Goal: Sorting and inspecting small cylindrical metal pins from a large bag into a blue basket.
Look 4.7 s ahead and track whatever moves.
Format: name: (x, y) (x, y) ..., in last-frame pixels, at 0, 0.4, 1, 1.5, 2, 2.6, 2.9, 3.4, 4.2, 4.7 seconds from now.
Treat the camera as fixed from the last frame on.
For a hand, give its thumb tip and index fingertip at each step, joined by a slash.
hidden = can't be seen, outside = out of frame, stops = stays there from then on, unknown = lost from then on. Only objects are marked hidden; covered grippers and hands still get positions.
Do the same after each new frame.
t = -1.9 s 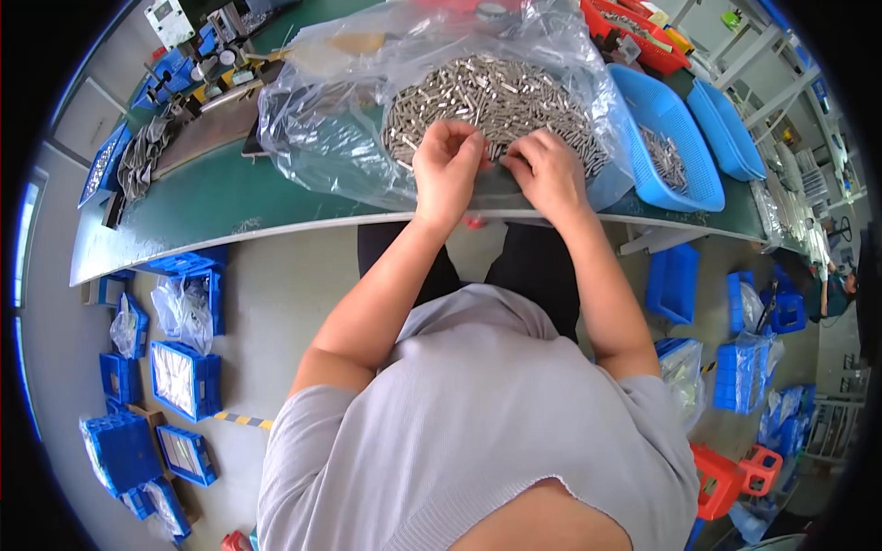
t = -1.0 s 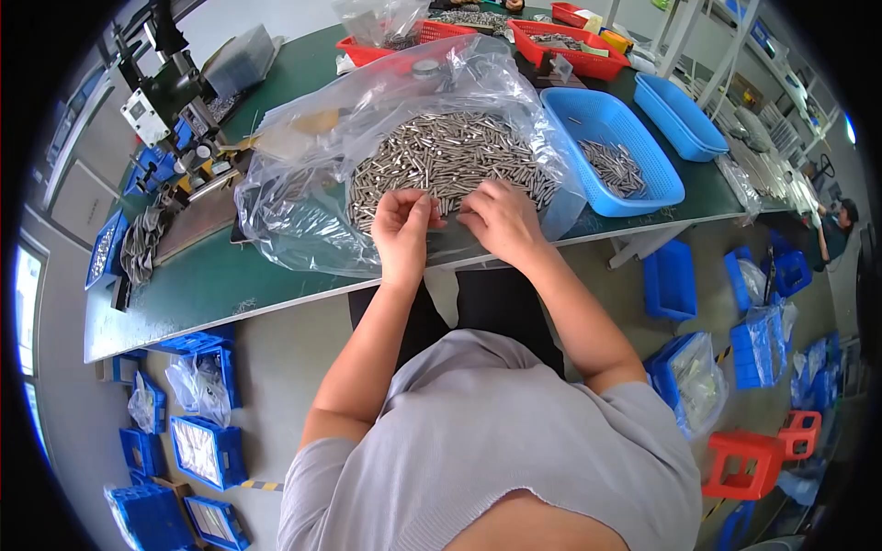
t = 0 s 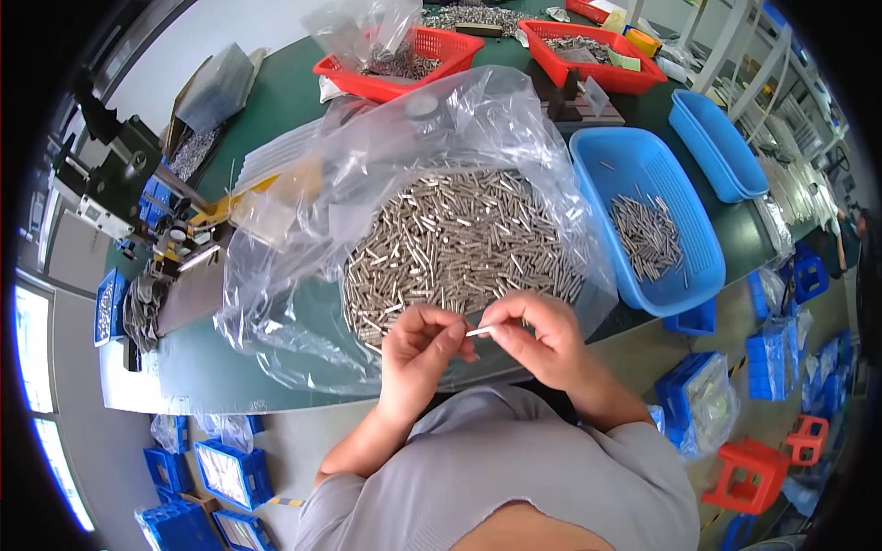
small dark ring gauge: (463, 328) (458, 322) (463, 337) (455, 323) (455, 330) (453, 330) (451, 327) (438, 335) hidden hidden
small metal pin: (480, 331) (469, 319) (468, 336) (534, 289) hidden hidden hidden hidden hidden hidden
small metal pin: hidden hidden hidden hidden hidden (481, 296) (469, 285) (460, 300) (442, 329) hidden
left hand: (455, 328)/(457, 323) (451, 321)/(455, 317) (455, 341)/(458, 335) (454, 327)/(456, 322) (447, 330)/(448, 328) (446, 331)/(447, 329) (444, 328)/(445, 325) (432, 329)/(431, 330) (429, 331)/(426, 326) (428, 339)/(430, 336)
right hand: (496, 329)/(493, 324) (482, 317)/(480, 309) (472, 338)/(474, 325) (561, 291)/(565, 280) (506, 286)/(503, 261) (498, 303)/(495, 290) (490, 306)/(483, 293) (476, 310)/(485, 306) (449, 337)/(455, 330) (477, 351)/(475, 342)

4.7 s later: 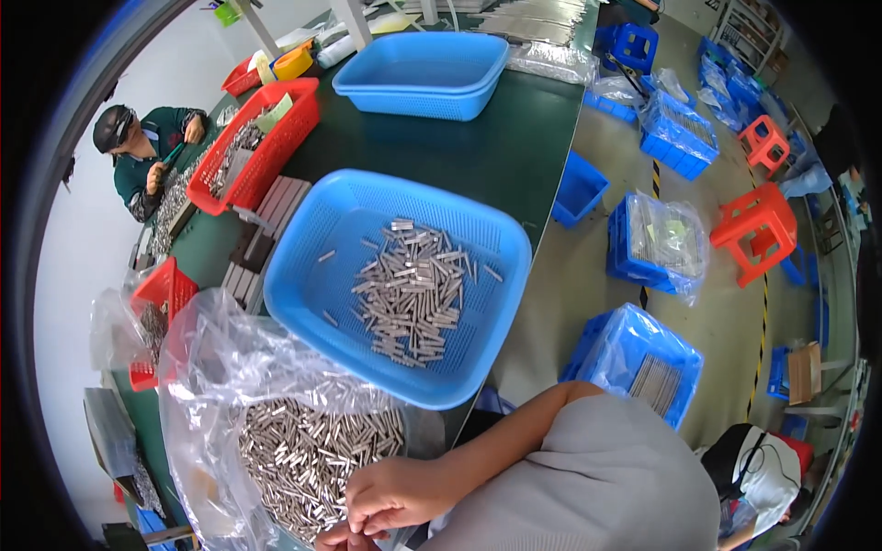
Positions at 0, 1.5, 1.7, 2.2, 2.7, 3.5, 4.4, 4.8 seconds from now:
small dark ring gauge: hidden (368, 530) (361, 530) (354, 509) (353, 515) (354, 520) (365, 525) (363, 522)
small metal pin: hidden hidden (362, 465) (356, 509) hidden hidden hidden hidden
small metal pin: hidden hidden hidden hidden hidden (350, 506) (360, 529) hidden
left hand: (347, 536)/(349, 530) (363, 536)/(360, 531) (357, 534)/(356, 530) (350, 514)/(350, 510) (348, 520)/(345, 516) (352, 524)/(349, 520) (360, 528)/(358, 522) (360, 527)/(357, 523)
right hand: (373, 529)/(364, 527) (394, 459)/(377, 453) (379, 464)/(354, 462) (362, 503)/(354, 503) (371, 362)/(358, 353) (353, 497)/(344, 494) (367, 522)/(358, 519) (377, 388)/(364, 378)

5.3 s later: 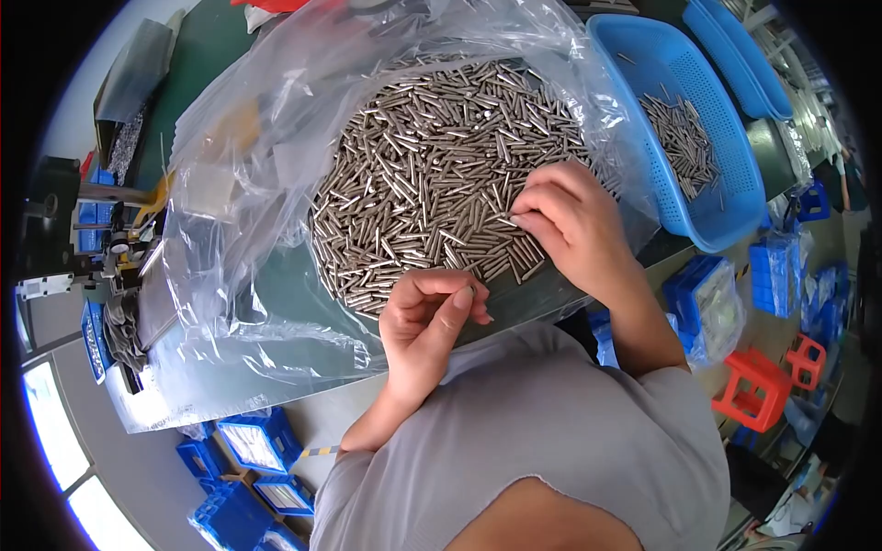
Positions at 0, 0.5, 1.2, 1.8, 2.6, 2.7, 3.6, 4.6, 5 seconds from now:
small dark ring gauge: (471, 288) (467, 285) (484, 301) (478, 290) (458, 298) (458, 299) hidden hidden hidden
small metal pin: (507, 218) (478, 282) (488, 304) hidden hidden hidden hidden hidden hidden
left hand: (463, 296)/(461, 282) (459, 287)/(459, 275) (473, 305)/(473, 297) (466, 295)/(467, 283) (457, 304)/(450, 298) (457, 305)/(449, 299) (417, 298)/(416, 295) (428, 305)/(425, 303) (428, 309)/(427, 300)
right hand: (526, 214)/(530, 202) (496, 279)/(498, 266) (489, 308)/(507, 292) (515, 240)/(514, 211) (483, 253)/(493, 241) (483, 255)/(494, 243) (481, 307)/(501, 291) (470, 312)/(493, 302) (470, 315)/(492, 303)

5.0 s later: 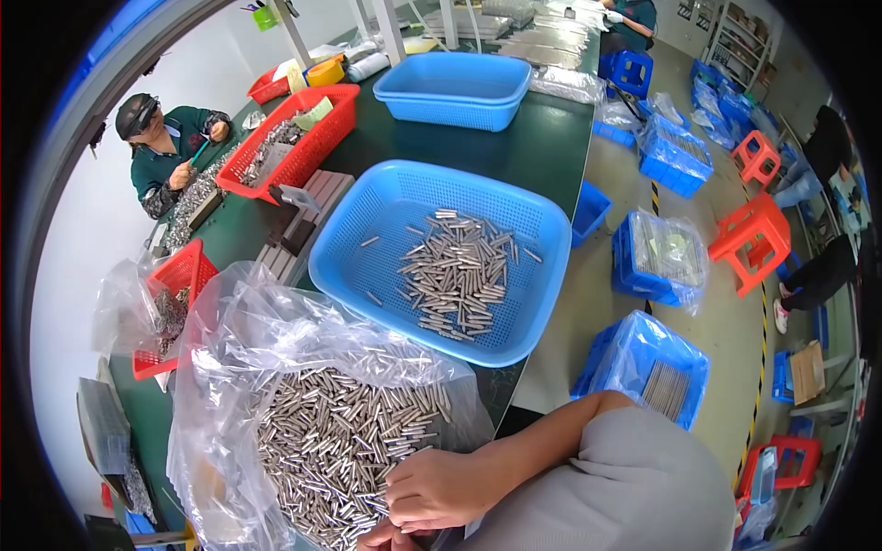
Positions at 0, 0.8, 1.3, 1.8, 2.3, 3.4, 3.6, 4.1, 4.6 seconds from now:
small dark ring gauge: hidden (408, 525) (409, 521) (398, 518) hidden (392, 522) stops
small metal pin: hidden hidden (379, 433) (404, 506) (395, 528) hidden hidden hidden hidden
left hand: (394, 535)/(392, 529) (405, 532)/(397, 528) (412, 528)/(401, 524) (395, 524)/(391, 517) (397, 526)/(393, 522) (384, 528)/(382, 525) stops
right hand: (410, 530)/(417, 514) (418, 429)/(397, 424) (396, 427)/(392, 419) (412, 502)/(402, 493) (406, 524)/(398, 515) (421, 388)/(418, 379) (409, 448)/(398, 432) (393, 484)/(388, 476) (396, 507)/(385, 504)

